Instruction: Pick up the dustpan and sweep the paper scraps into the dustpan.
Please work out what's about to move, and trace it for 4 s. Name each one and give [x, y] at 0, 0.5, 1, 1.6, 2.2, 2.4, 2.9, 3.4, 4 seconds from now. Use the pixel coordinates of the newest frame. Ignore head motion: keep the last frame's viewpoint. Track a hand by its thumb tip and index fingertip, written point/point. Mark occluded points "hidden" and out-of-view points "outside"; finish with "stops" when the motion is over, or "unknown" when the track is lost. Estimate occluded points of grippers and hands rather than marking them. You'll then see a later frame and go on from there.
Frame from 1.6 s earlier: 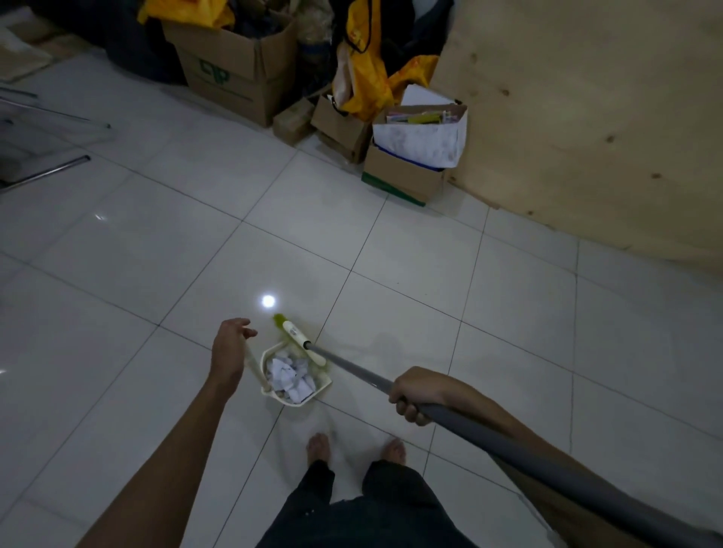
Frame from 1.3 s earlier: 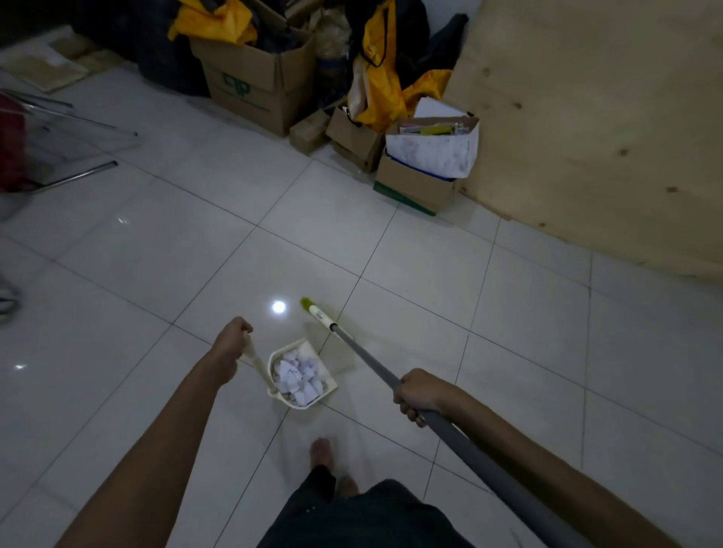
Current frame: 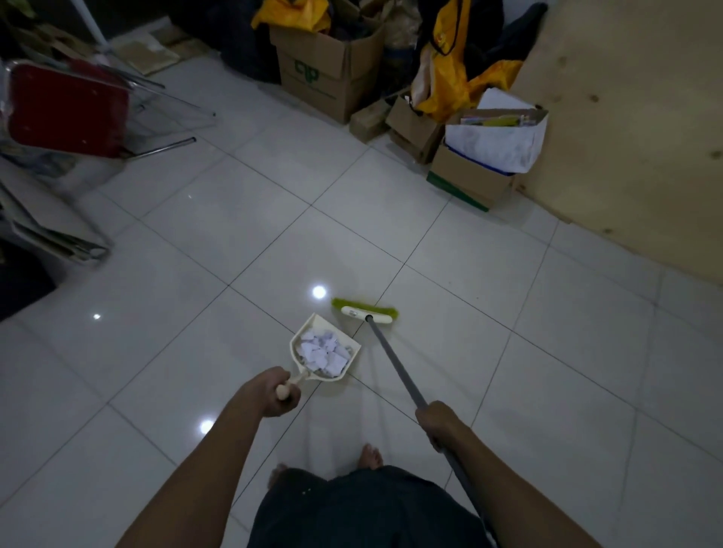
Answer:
cream long-handled dustpan: [323, 350] [316, 331] [250, 297] [8, 357] outside outside outside outside outside
green broom with grey handle: [407, 380] [408, 359] [355, 345] [195, 357] outside outside outside outside outside
pile of white paper scraps: [323, 353] [316, 333] [254, 296] [45, 346] outside outside outside outside outside
left hand: [289, 381]/[290, 385] [277, 394]/[280, 398] [216, 391]/[220, 396] [8, 497]/[15, 503] outside outside outside outside outside
right hand: [424, 416]/[427, 425] [423, 400]/[429, 413] [373, 381]/[378, 400] [233, 393]/[243, 413] [57, 451]/[76, 466] outside/[21, 476] outside outside outside

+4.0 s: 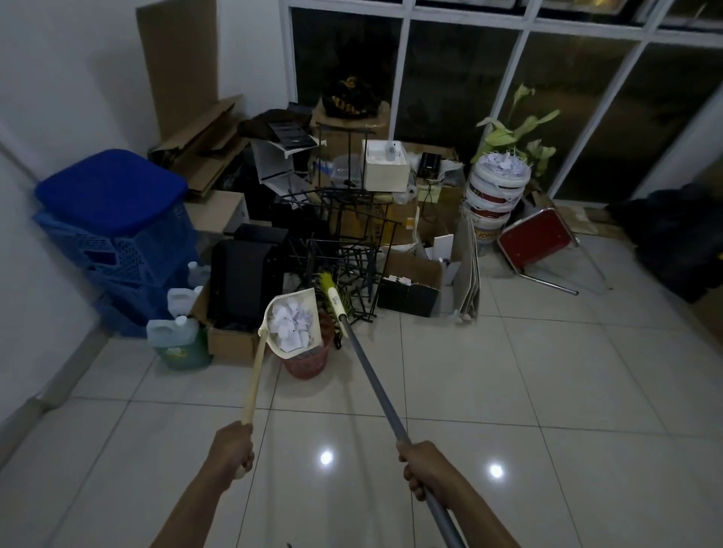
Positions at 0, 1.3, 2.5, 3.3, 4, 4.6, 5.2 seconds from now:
cream long-handled dustpan: [289, 325] [290, 315] [272, 310] [317, 322] [370, 418] [330, 435] [295, 424]
green broom with grey handle: [387, 407] [380, 401] [368, 402] [432, 389] [473, 445] [411, 417] [381, 367]
pile of white paper scraps: [289, 324] [303, 331] [303, 345] stops
left hand: [246, 430]/[253, 435] [245, 440]/[238, 427] [222, 459]/[211, 439] [240, 429]/[237, 420] [283, 455]/[282, 466] [275, 412]/[282, 416] [264, 356]/[279, 368]
right hand: [399, 440]/[403, 461] [393, 432]/[396, 451] [381, 429]/[384, 449] [446, 413]/[453, 420] [486, 448]/[487, 456] [423, 406]/[425, 395] [393, 348]/[381, 342]

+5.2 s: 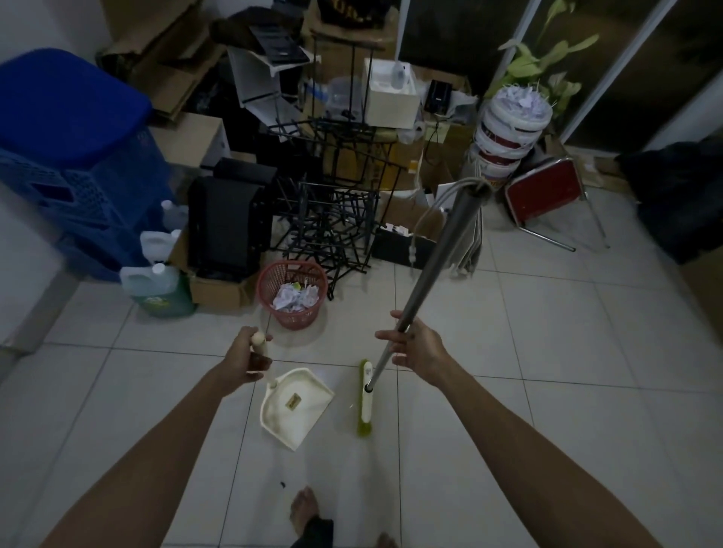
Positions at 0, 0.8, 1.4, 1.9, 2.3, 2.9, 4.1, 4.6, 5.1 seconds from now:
cream long-handled dustpan: [294, 406] [281, 391] [295, 403] [276, 440] [164, 536] outside outside outside outside
green broom with grey handle: [391, 348] [370, 334] [379, 335] [347, 321] [257, 330] outside outside outside outside
left hand: [256, 331]/[274, 344] [237, 313]/[259, 326] [230, 309]/[250, 323] [163, 281]/[193, 299] outside/[4, 343] outside unknown
right hand: [405, 328]/[391, 319] [368, 306]/[376, 317] [390, 292]/[385, 297] [351, 241]/[342, 266] [220, 239]/[230, 272] outside outside outside outside

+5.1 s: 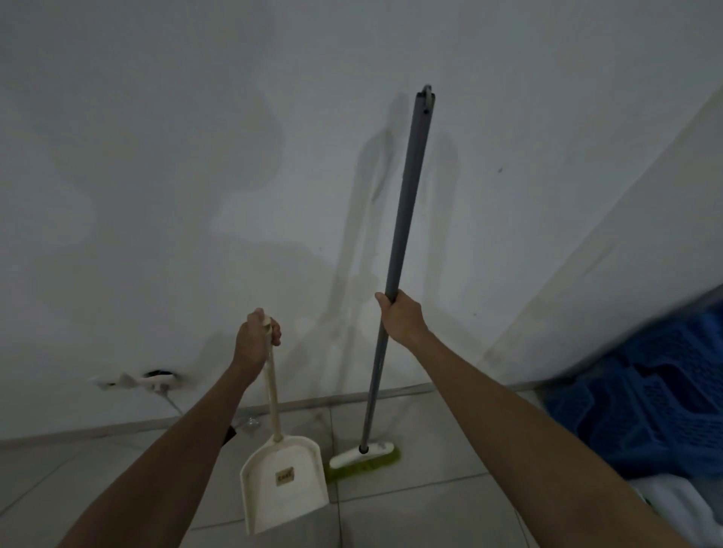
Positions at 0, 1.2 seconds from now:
cream long-handled dustpan: [284, 477] [272, 428]
green broom with grey handle: [382, 345] [373, 332]
left hand: [258, 312]/[281, 332] [231, 304]/[236, 311]

